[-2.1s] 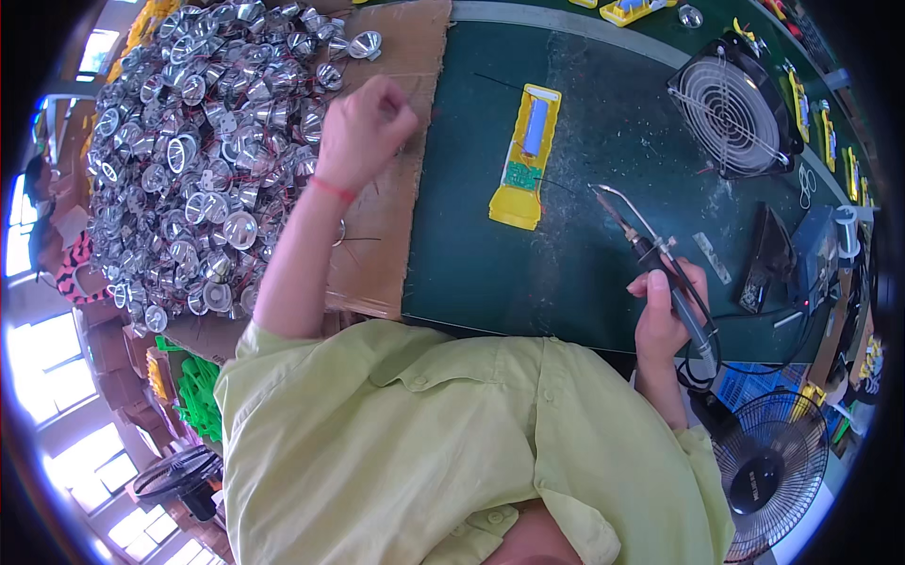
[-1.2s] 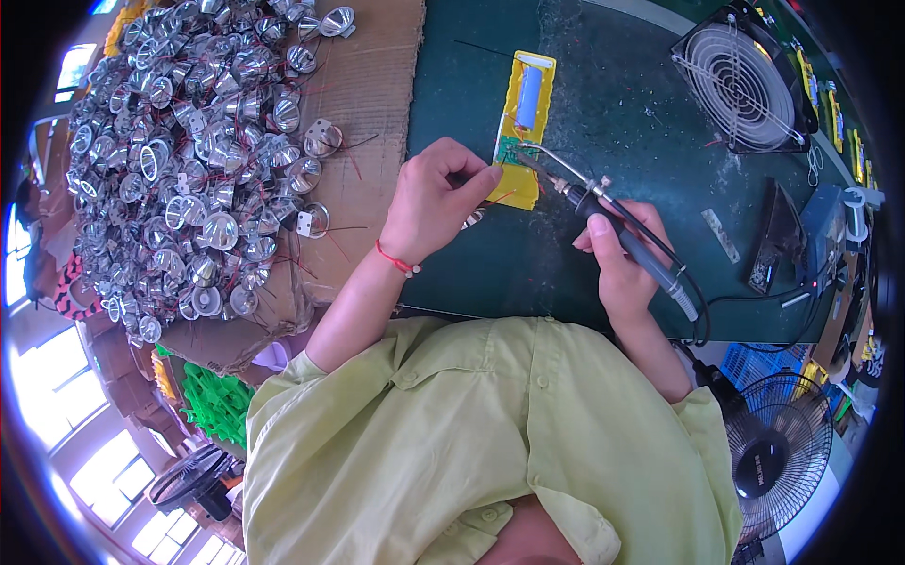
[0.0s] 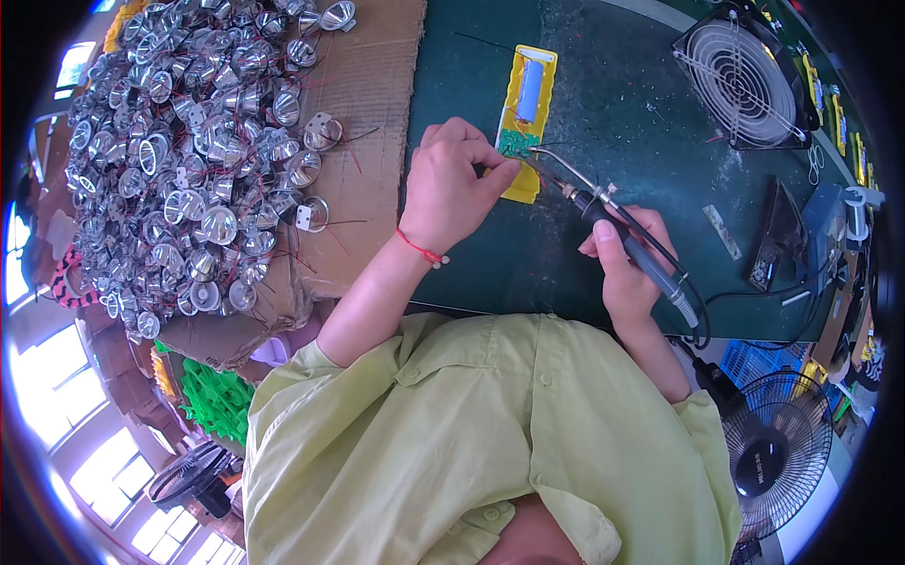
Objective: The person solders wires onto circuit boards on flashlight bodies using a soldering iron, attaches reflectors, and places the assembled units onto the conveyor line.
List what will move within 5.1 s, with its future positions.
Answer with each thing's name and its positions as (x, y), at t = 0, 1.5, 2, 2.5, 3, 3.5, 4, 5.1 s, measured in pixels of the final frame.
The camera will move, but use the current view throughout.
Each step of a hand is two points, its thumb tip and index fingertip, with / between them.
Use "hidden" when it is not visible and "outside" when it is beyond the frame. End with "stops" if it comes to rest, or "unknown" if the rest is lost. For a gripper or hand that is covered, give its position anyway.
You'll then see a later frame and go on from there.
soldering iron: (611, 226) (703, 269) (642, 245) (634, 241) (668, 246) (683, 235) (672, 232) (678, 217)
yellow flashlight body: (525, 123) (531, 159) (525, 159) (525, 159) (525, 159) (536, 150) outside outside
silver reflector with wires: hidden (561, 237) (561, 237) (561, 237) (561, 237) (584, 224) outside outside
left hand: (511, 168)/(494, 163) (521, 176)/(525, 159) (522, 169)/(517, 163) (525, 174)/(519, 174) (523, 176)/(517, 174) (477, 163)/(481, 125) outside (367, 135)/(363, 135)
right hand: (597, 226)/(610, 215) (702, 286)/(715, 264) (626, 242)/(639, 229) (623, 239)/(634, 229) (664, 246)/(670, 233) (678, 231)/(683, 220) (668, 235)/(672, 228) (673, 219)/(676, 210)

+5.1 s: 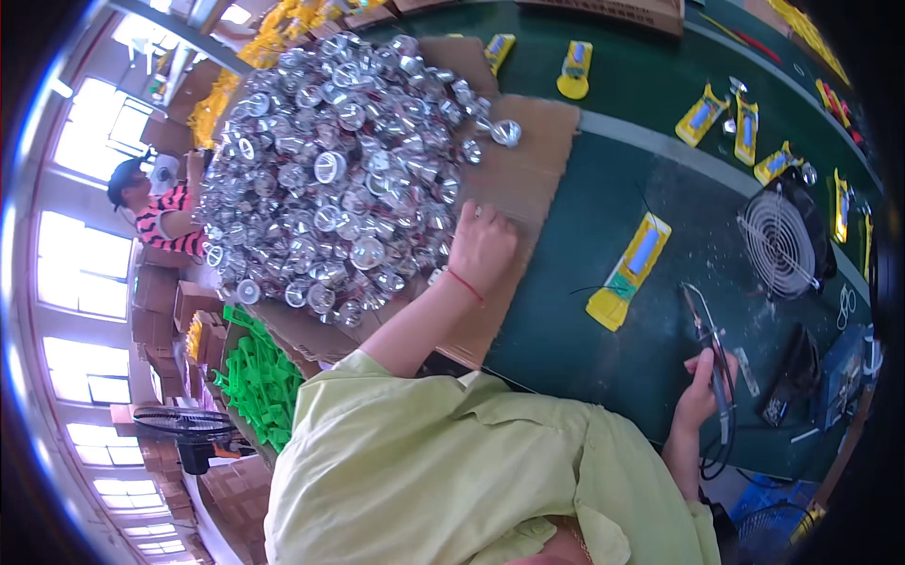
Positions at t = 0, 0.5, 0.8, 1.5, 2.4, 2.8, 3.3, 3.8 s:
soldering iron: (711, 353) (701, 361) (682, 367) (664, 352) (681, 364) (686, 366) (671, 367) (665, 362)
left hand: (501, 234)/(497, 232) (616, 284)/(610, 279) (596, 286)/(592, 281) (604, 288)/(591, 286) (568, 297)/(579, 284) (587, 291)/(595, 277) (592, 298)/(586, 294) (592, 308)/(589, 304)
right hand: (707, 354)/(711, 348) (696, 365)/(703, 355) (669, 367)/(685, 357) (653, 347)/(663, 342) (674, 363)/(680, 355) (678, 364)/(683, 358) (656, 363)/(668, 355) (652, 357)/(665, 351)

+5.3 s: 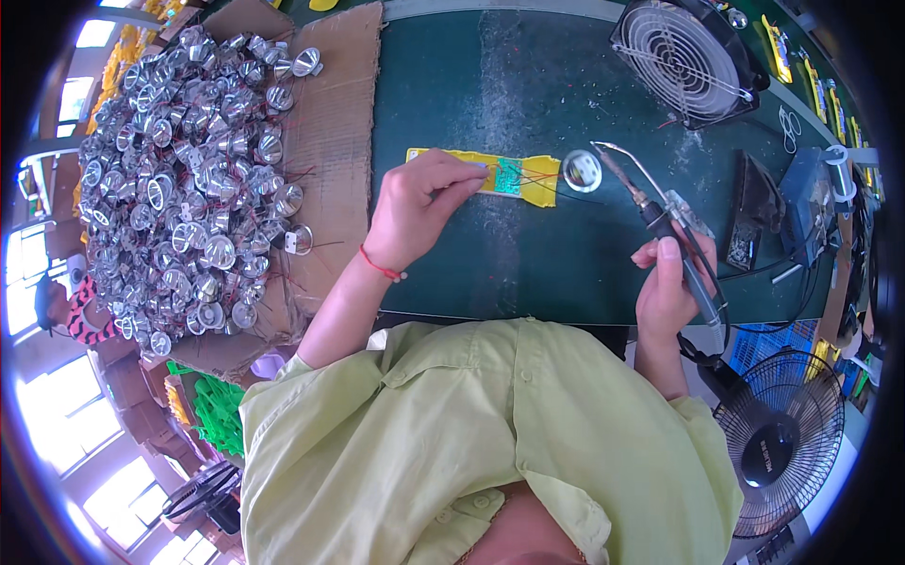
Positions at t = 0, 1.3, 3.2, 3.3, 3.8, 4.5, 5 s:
soldering iron: (667, 233) (616, 248) (631, 225) (631, 226) (641, 208) (610, 239) (564, 235)
yellow flashlight body: (484, 174) outside outside outside outside outside hidden
silver reflector with wires: hidden hidden hidden hidden hidden (347, 185) (395, 211)
silver reflector with wires: hidden hidden hidden hidden hidden (359, 168) (378, 151)
left hand: (485, 193)/(484, 174) (487, 187)/(481, 179) outside outside (436, 173)/(432, 173) (316, 166)/(316, 161) (437, 191)/(432, 195)
right hand: (663, 242)/(671, 225) (606, 250)/(617, 237) (618, 230)/(630, 220) (615, 229)/(628, 220) (640, 212)/(643, 206) (602, 243)/(613, 229) (549, 239)/(563, 223)

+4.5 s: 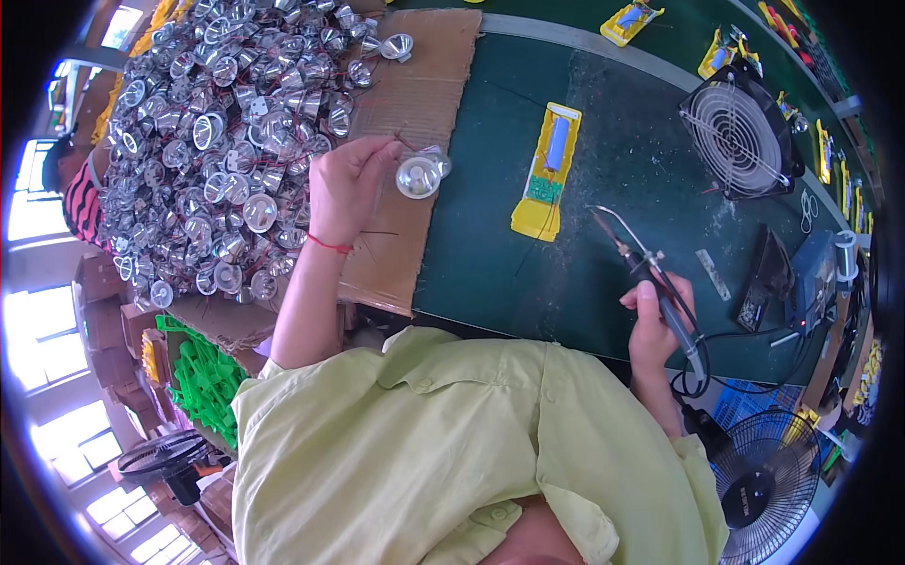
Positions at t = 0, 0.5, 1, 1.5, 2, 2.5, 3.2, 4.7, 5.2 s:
soldering iron: (651, 282) (616, 271) (617, 266) (645, 279) (644, 286) (614, 269) (653, 285) (633, 298) (659, 302)
silver reflector with wires: (417, 177) (465, 218) (500, 250) (498, 248) (496, 233) (494, 218) (640, 260) stops
silver reflector with wires: (437, 162) (464, 152) stops
left hand: (391, 149)/(390, 144) (507, 205)/(500, 208) (524, 202)/(508, 206) (524, 201)/(508, 202) (528, 244)/(521, 231) (521, 214)/(506, 210) (518, 174)/(531, 155) (558, 223)/(557, 215) (557, 222)/(554, 213)
right hand: (643, 285)/(654, 274) (603, 272)/(616, 260) (599, 258)/(609, 249) (637, 279)/(645, 269) (634, 286)/(645, 275) (601, 268)/(613, 260) (647, 283)/(655, 273) (628, 301)/(637, 291) (652, 303)/(661, 293)

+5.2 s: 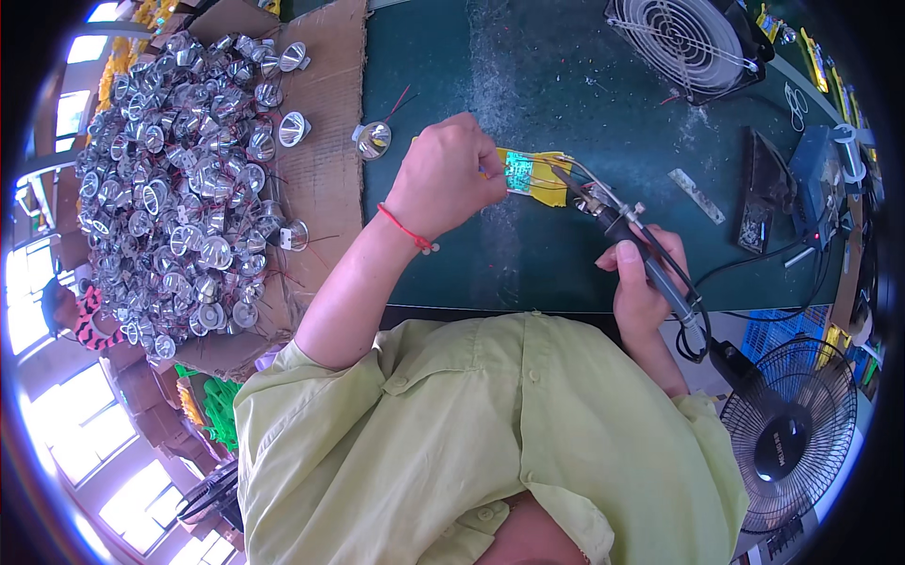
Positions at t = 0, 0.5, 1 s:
soldering iron: (631, 243) (669, 217) (635, 218)
yellow flashlight body: (498, 169) (478, 68) outside
silver reflector with wires: (590, 199) (577, 60) hidden
left hand: (492, 180)/(486, 171) (447, 106)/(442, 69) outside
right hand: (621, 246)/(633, 230) (660, 219)/(669, 209) (620, 226)/(634, 210)

